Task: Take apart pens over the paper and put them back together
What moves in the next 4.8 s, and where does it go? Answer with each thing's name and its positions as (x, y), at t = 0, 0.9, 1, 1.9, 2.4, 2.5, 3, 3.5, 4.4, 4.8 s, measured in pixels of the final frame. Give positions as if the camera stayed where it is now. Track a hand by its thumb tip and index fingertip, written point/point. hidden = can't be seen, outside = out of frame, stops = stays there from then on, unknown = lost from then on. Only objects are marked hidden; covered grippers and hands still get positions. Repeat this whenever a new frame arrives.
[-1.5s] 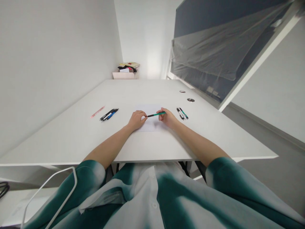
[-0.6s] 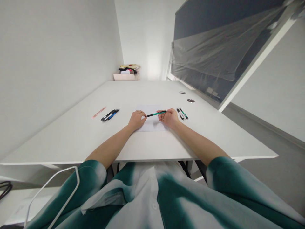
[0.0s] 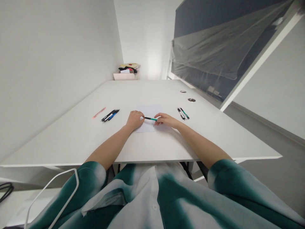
green pen with black grip: (153, 120) (155, 122) (161, 116) (180, 112) stops
right hand: (157, 121)/(154, 119) (155, 123)/(152, 121) (160, 118)/(158, 115) (180, 114)/(179, 112) (180, 113)/(180, 111) (183, 109)/(182, 109) (187, 110)/(185, 111) (186, 110)/(185, 111) (161, 118)/(161, 115) (161, 119)/(161, 117)

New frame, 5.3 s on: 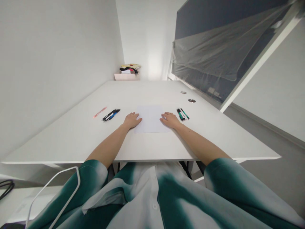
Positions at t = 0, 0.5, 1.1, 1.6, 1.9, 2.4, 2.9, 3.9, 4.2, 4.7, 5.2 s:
blue pen with black grip: (112, 115) (112, 115) (112, 115) (113, 115) (113, 115) hidden hidden (133, 117) (142, 117) (152, 114) (153, 114)
left hand: (141, 119)/(138, 115) (141, 119)/(138, 115) (132, 114)/(126, 112) (128, 114)/(121, 112) (128, 115)/(121, 112) (127, 115)/(120, 112) (121, 116)/(121, 112) (135, 111)/(136, 114) (140, 110)/(140, 112) (146, 114)/(146, 114) (144, 116)/(144, 115)

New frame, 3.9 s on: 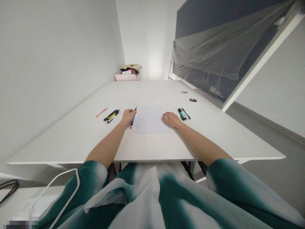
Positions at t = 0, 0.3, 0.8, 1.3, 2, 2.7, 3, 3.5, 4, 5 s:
blue pen with black grip: (133, 118) (142, 118) (153, 114) stops
left hand: (136, 112)/(136, 114) (141, 110)/(141, 113) (147, 115)/(147, 114) (144, 116)/(144, 115) (144, 117)/(143, 116) (144, 115)/(142, 114) stops

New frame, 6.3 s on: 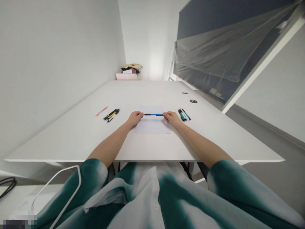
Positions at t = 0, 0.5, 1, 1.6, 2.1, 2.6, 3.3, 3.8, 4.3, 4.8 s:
left hand: (143, 113)/(142, 118) (144, 113)/(143, 118) (144, 112)/(142, 118) (145, 112)/(142, 118) (144, 112)/(142, 118) (144, 112)/(142, 118) (145, 115)/(144, 115) (147, 116)/(148, 116) (149, 115)/(148, 118) (150, 114)/(147, 120)
right hand: (162, 113)/(164, 118) (162, 112)/(164, 118) (162, 112)/(164, 118) (162, 112)/(164, 118) (162, 111)/(164, 118) (162, 111)/(164, 118) (163, 113)/(164, 114) (159, 118)/(156, 116) (157, 117)/(157, 120) (157, 118)/(158, 121)

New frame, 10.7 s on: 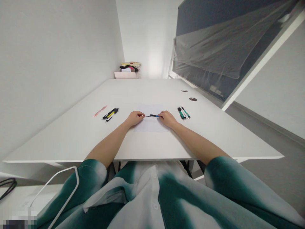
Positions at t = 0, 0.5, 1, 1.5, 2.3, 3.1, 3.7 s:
left hand: (143, 117)/(145, 117) (144, 117)/(146, 117) (145, 118)/(147, 118) (148, 120)/(150, 120) (145, 118)/(147, 117) (136, 114)/(138, 114) (135, 115)/(136, 113)
right hand: (160, 117)/(157, 117) (161, 115)/(158, 114) (156, 119)/(155, 119) (153, 120)/(153, 118) (155, 121)/(154, 122) (167, 112)/(164, 112) (169, 114)/(166, 114)

